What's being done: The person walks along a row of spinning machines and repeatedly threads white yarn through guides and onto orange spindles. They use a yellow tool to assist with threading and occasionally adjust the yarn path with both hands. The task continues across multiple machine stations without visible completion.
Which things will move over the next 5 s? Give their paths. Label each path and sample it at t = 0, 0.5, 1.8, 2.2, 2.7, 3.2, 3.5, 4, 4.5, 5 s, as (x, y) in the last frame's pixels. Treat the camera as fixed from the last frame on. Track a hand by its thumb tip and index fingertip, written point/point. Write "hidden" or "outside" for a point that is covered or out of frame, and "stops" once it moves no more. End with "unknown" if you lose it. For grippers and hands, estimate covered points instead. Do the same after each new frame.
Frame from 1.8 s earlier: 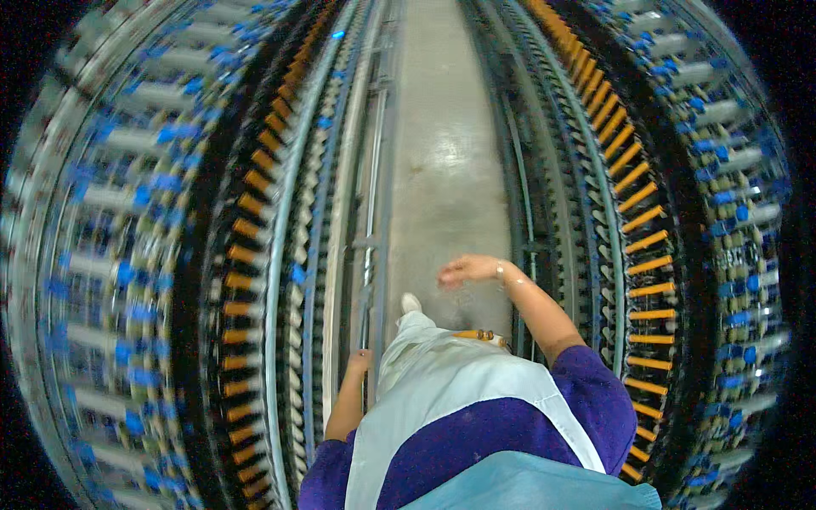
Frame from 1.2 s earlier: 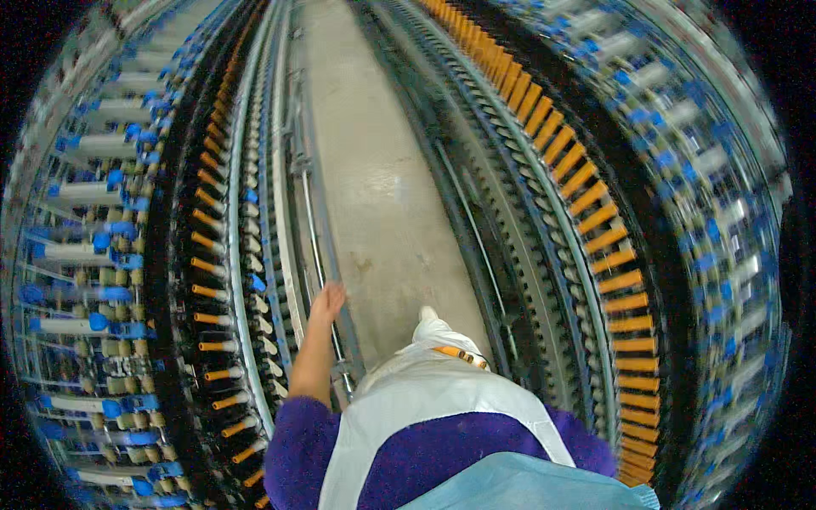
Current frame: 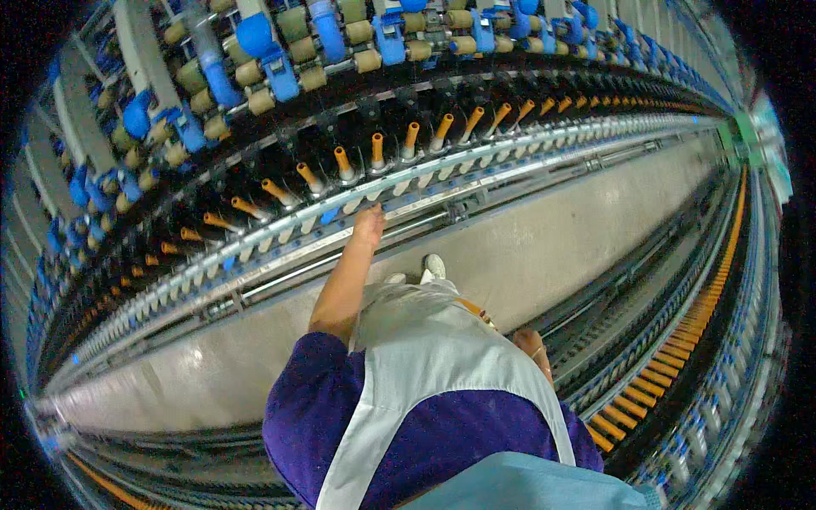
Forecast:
orange bobbin partly wound with white yarn: (377, 150) (378, 120) (463, 147) (475, 144) (493, 144) (482, 130) (473, 136) (490, 166) (465, 247) (253, 296)
left hand: (378, 205)/(376, 202) (377, 97)/(361, 95) (424, 65)/(447, 51) (436, 69)/(454, 53) (467, 77)/(473, 52) (462, 78)/(450, 55) (428, 90)/(455, 64) (467, 91)/(488, 85) (464, 218)/(486, 228) (265, 291)/(256, 280)
right hand: (517, 334)/(516, 336) (484, 203)/(484, 205) (486, 159)/(477, 149) (495, 156)/(485, 144) (516, 159)/(510, 153) (490, 190)/(481, 176) (494, 200)/(475, 204) (486, 169)/(483, 168) (478, 130)/(475, 142) (433, 175)/(437, 175)

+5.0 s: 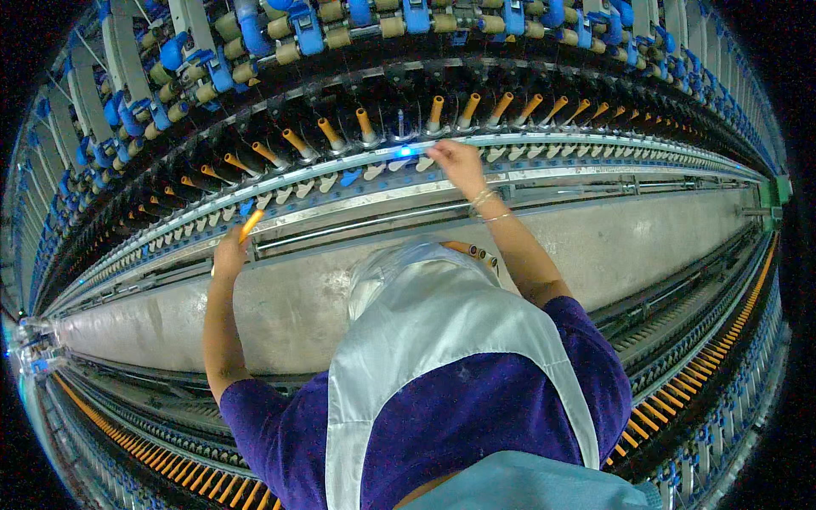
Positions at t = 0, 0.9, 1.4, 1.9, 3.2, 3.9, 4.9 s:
orange bobbin partly wound with white yarn: (240, 237) (270, 223) (271, 215) (398, 77) (405, 122) hidden hidden
left hand: (253, 235)/(246, 223) (247, 206)/(255, 207) (242, 199)/(252, 199) (405, 80)/(400, 66) (415, 182)/(416, 186) (446, 93)/(439, 86) (324, 297)/(324, 291)
right hand: (431, 146)/(437, 148) (412, 135)/(427, 142) (417, 136)/(429, 140) (511, 174)/(520, 177) (447, 173)/(443, 173) outside (304, 227)/(302, 224)

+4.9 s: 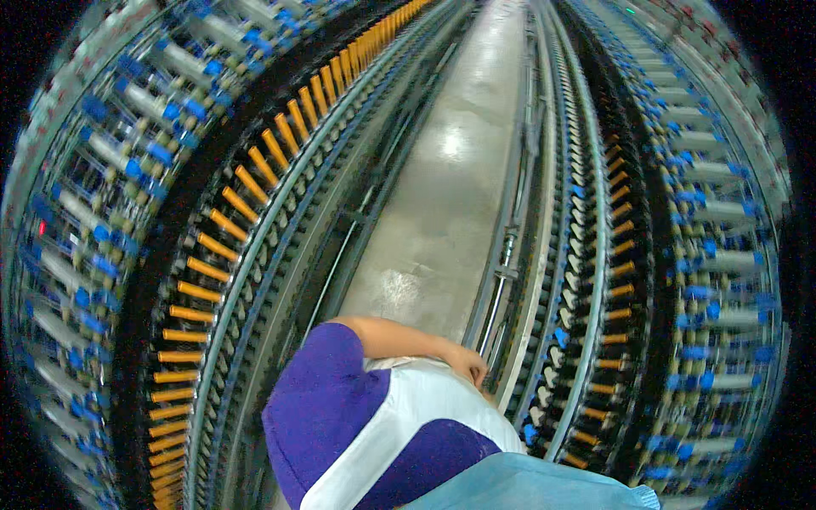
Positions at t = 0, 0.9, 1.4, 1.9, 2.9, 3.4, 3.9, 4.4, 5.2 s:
orange bobbin fully wound with white yarn: hidden (447, 182) (403, 222) (330, 287) (232, 438) (201, 449) (215, 461) (213, 469) (220, 492)
left hand: (471, 390)/(473, 387) (468, 197)/(449, 190) (378, 265)/(381, 281) (320, 376)/(319, 364) outside outside outside (209, 505)/(209, 498) outside
right hand: (533, 410)/(533, 403) (468, 139)/(471, 146) (435, 213)/(423, 204) (335, 276)/(333, 295) (237, 453)/(234, 455) (197, 470)/(203, 473) (212, 490)/(213, 485) (203, 492)/(216, 496) (122, 485)/(119, 477)

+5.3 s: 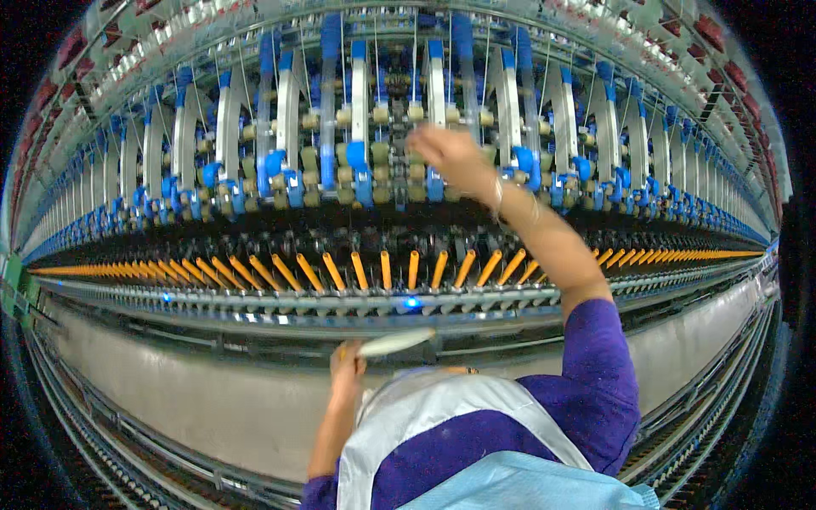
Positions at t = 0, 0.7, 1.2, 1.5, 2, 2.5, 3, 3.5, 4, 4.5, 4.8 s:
orange bobbin fully wound with white yarn: (390, 344) (303, 398) (308, 399) (311, 400) (317, 402) (296, 409) (211, 375) (127, 353) stops
left hand: (356, 342)/(362, 347) (295, 400)/(294, 404) (310, 365)/(309, 368) (309, 391)/(310, 395) (295, 415)/(301, 419) (294, 412)/(299, 413) (243, 335)/(258, 344) (141, 367)/(150, 365) (142, 322)/(151, 321) (160, 316)/(165, 320) (165, 338)/(165, 335)
right hand: (415, 171)/(418, 167) (416, 120)/(410, 121) (405, 137)/(400, 138) (399, 140)/(398, 137) (417, 113)/(403, 118) (427, 119)/(419, 117) (193, 308)/(203, 298) (145, 269)/(155, 278) (194, 315)/(199, 314) (158, 310)/(165, 308) (181, 299)/(179, 309)

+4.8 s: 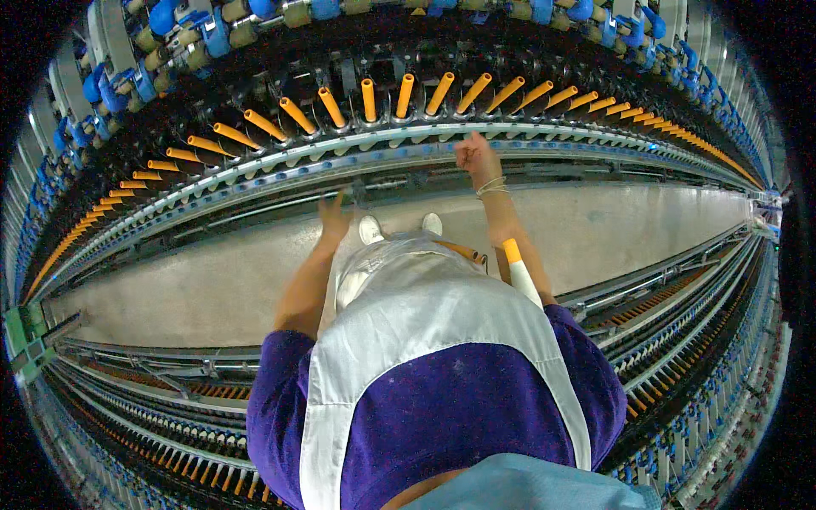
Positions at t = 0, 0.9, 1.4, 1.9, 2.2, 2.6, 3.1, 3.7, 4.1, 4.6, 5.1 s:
left hand: (354, 207)/(351, 202) (385, 173)/(382, 172) (350, 174)/(353, 172) (346, 138)/(352, 137) (388, 107)/(397, 109) (400, 122)/(395, 112) (416, 139)/(391, 116) (400, 124)/(410, 121) (410, 163)/(427, 161) (438, 66)/(428, 45) (528, 125)/(530, 113)
right hand: (472, 133)/(455, 148) (432, 166)/(434, 163) (394, 137)/(399, 135) (416, 123)/(421, 130) (442, 130)/(436, 129) (466, 136)/(458, 132) (445, 153)/(439, 146) (416, 138)/(405, 138) (446, 37)/(442, 33) outside (549, 168)/(566, 137)

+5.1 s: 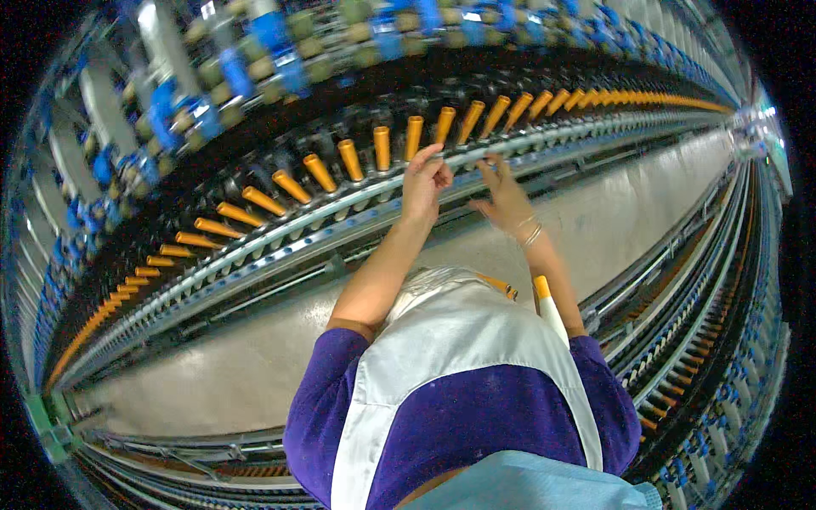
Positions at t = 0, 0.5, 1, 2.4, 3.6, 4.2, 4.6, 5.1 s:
left hand: (440, 159)/(441, 147) (567, 195)/(570, 194) (564, 171)/(560, 172) (595, 140)/(591, 144) (622, 150)/(617, 152) (585, 129)/(587, 129) (611, 100)/(606, 95) (581, 126)/(568, 117)
right hand: (473, 194)/(479, 155) (583, 237)/(584, 238) (595, 173)/(598, 173) (600, 136)/(601, 136) (621, 141)/(620, 140) (606, 120)/(602, 122) (622, 126)/(616, 126) (635, 127)/(634, 123)

